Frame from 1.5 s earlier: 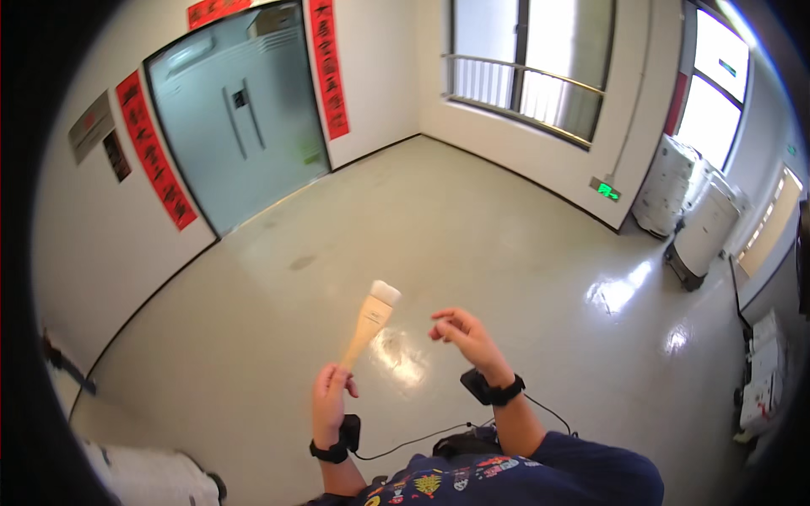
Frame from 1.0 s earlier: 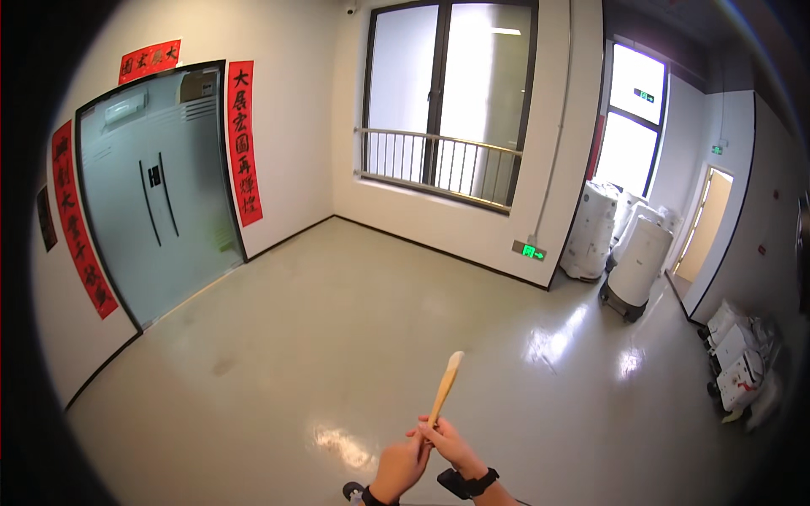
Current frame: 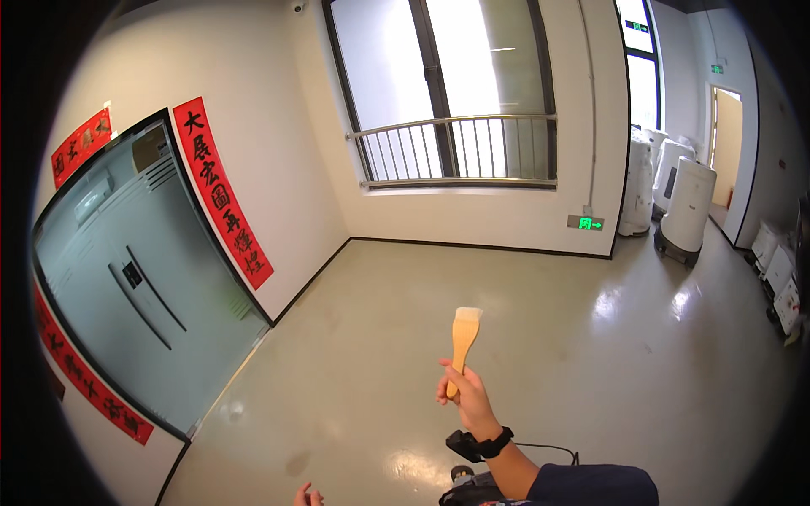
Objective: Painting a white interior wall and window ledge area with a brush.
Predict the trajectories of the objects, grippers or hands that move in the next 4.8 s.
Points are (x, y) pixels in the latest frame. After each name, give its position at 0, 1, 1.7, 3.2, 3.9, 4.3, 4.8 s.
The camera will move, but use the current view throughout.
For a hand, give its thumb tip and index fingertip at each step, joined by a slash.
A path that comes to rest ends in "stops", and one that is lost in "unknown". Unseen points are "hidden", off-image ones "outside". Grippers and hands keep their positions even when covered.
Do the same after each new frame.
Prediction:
wooden paintbrush with white bristles: (462, 347) (380, 193) (330, 300) hidden hidden (355, 220) (318, 158)
left hand: (315, 492)/(310, 484) (262, 310)/(265, 311) (267, 298)/(269, 300) (273, 219)/(274, 220) (297, 197)/(299, 197) (298, 186)/(299, 186) (298, 197)/(298, 196)
right hand: (451, 364)/(441, 358) (366, 214)/(369, 210) (340, 300)/(341, 306) (338, 263)/(341, 267) (338, 247)/(340, 249) (350, 225)/(353, 225) (318, 162)/(320, 161)

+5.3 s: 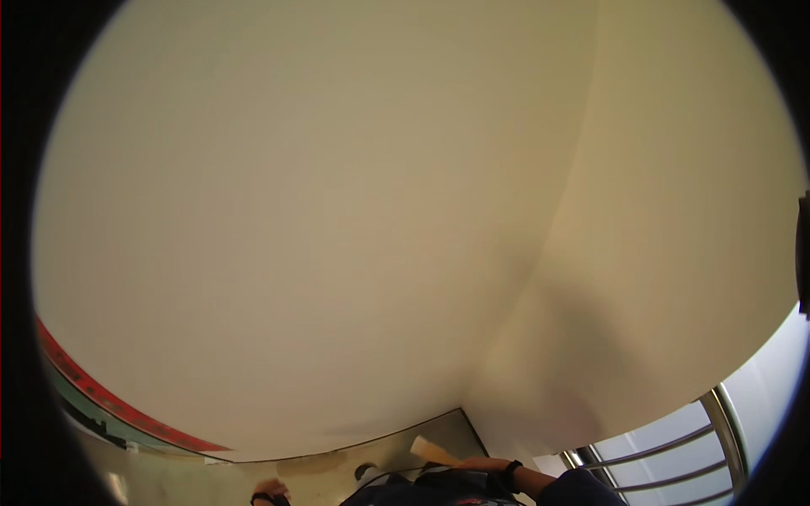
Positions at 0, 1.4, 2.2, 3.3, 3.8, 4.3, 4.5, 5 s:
wooden paintbrush with white bristles: (440, 455) (463, 492) (464, 345) (529, 336) (479, 375) (461, 487) (456, 490) (451, 490)
left hand: (274, 476)/(280, 479) outside outside (359, 488)/(358, 486) outside outside outside outside
right hand: (456, 462)/(452, 470) (487, 498)/(479, 495) (486, 363)/(481, 349) (533, 358)/(536, 339) (495, 404)/(496, 395) (480, 479)/(477, 483) (479, 487)/(473, 490) (474, 488)/(468, 489)

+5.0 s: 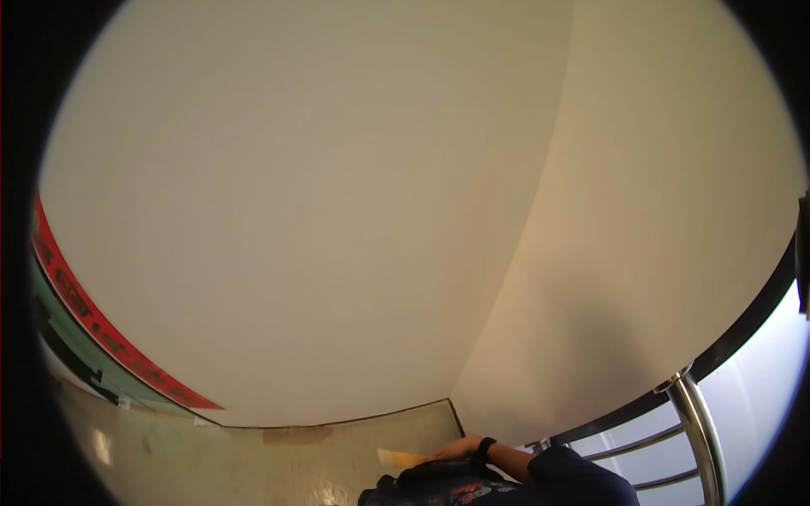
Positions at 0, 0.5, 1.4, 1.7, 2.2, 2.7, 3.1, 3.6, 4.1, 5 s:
wooden paintbrush with white bristles: (409, 459) (409, 463) (464, 357) (524, 282) (331, 348) (435, 291) (384, 352) (406, 318) (394, 329) (288, 370)
left hand: outside outside (295, 369)/(297, 363) (278, 326)/(274, 312) (235, 350)/(232, 340) (257, 348)/(231, 335) (265, 347)/(235, 331) unknown
right hand: (431, 459)/(426, 461) (430, 458)/(426, 461) (477, 378)/(472, 371) (518, 308)/(524, 293) (346, 376)/(347, 357) (428, 328)/(442, 310) (396, 373)/(398, 358) (398, 353)/(412, 334) (405, 365)/(410, 347) (314, 393)/(315, 378)

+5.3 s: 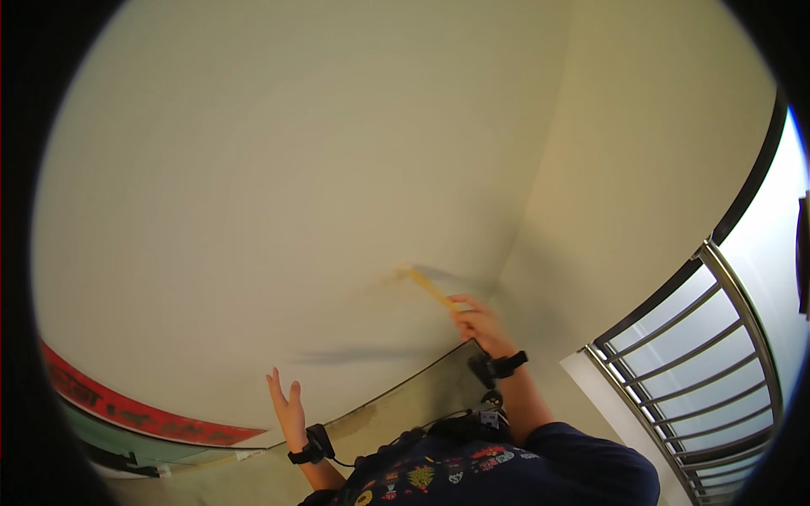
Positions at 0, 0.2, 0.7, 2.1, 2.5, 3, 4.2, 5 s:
wooden paintbrush with white bristles: (430, 290) (511, 242) (471, 252) (527, 212) (525, 238) (573, 100) (511, 262) (576, 120)
left hand: (293, 381)/(273, 365) (299, 379)/(280, 364) (304, 381)/(288, 365) (314, 385)/(303, 372) (316, 385)/(305, 372) unknown
right hand: (455, 312)/(450, 299) (514, 264)/(516, 254) (485, 286)/(483, 267) (538, 234)/(541, 226) (533, 244)/(536, 240) (579, 132)/(580, 118) (520, 271)/(520, 270) (573, 161)/(580, 139)

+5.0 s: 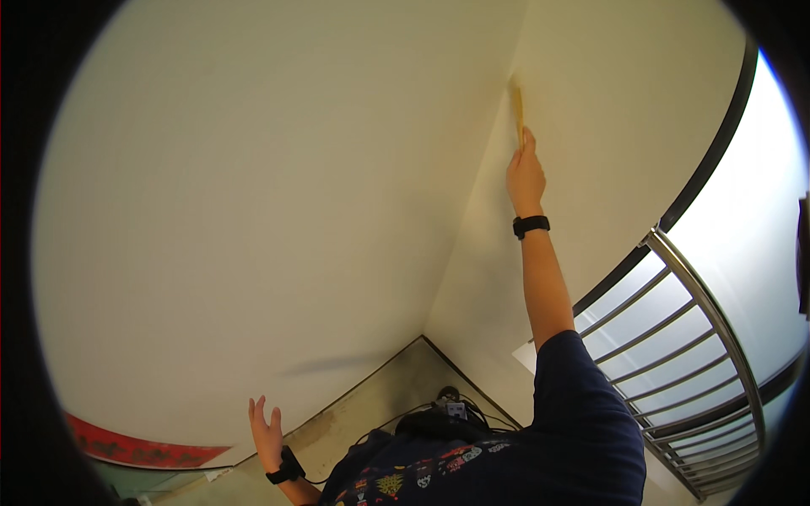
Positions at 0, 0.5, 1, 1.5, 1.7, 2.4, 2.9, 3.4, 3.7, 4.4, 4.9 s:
wooden paintbrush with white bristles: (519, 113) (454, 272) (454, 225) (307, 334) (361, 263) (449, 206) (356, 262) (507, 115) (467, 167) (443, 240) (479, 111)
right hand: (516, 153)/(523, 132) (459, 282)/(459, 282) (456, 245)/(458, 238) (350, 336)/(345, 325) (403, 269)/(402, 262) (451, 236)/(456, 227) (401, 276)/(397, 268) (515, 155)/(517, 131) (480, 207)/(478, 182) (465, 246)/(459, 239) (496, 159)/(496, 135)

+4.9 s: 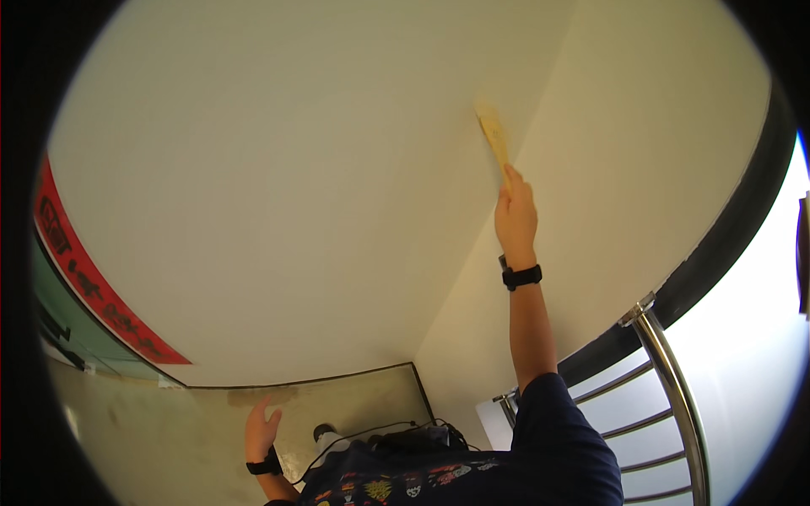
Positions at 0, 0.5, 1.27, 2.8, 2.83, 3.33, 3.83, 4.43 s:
wooden paintbrush with white bristles: (496, 142) (440, 262) (461, 193) (402, 301) (402, 298) (440, 180) (495, 168) (263, 178)
right hand: (502, 188)/(508, 167) (444, 294)/(446, 280) (485, 204)/(486, 194) (415, 299)/(415, 297) (415, 297)/(415, 296) (468, 195)/(468, 182) (500, 185)/(501, 179) (261, 199)/(260, 188)

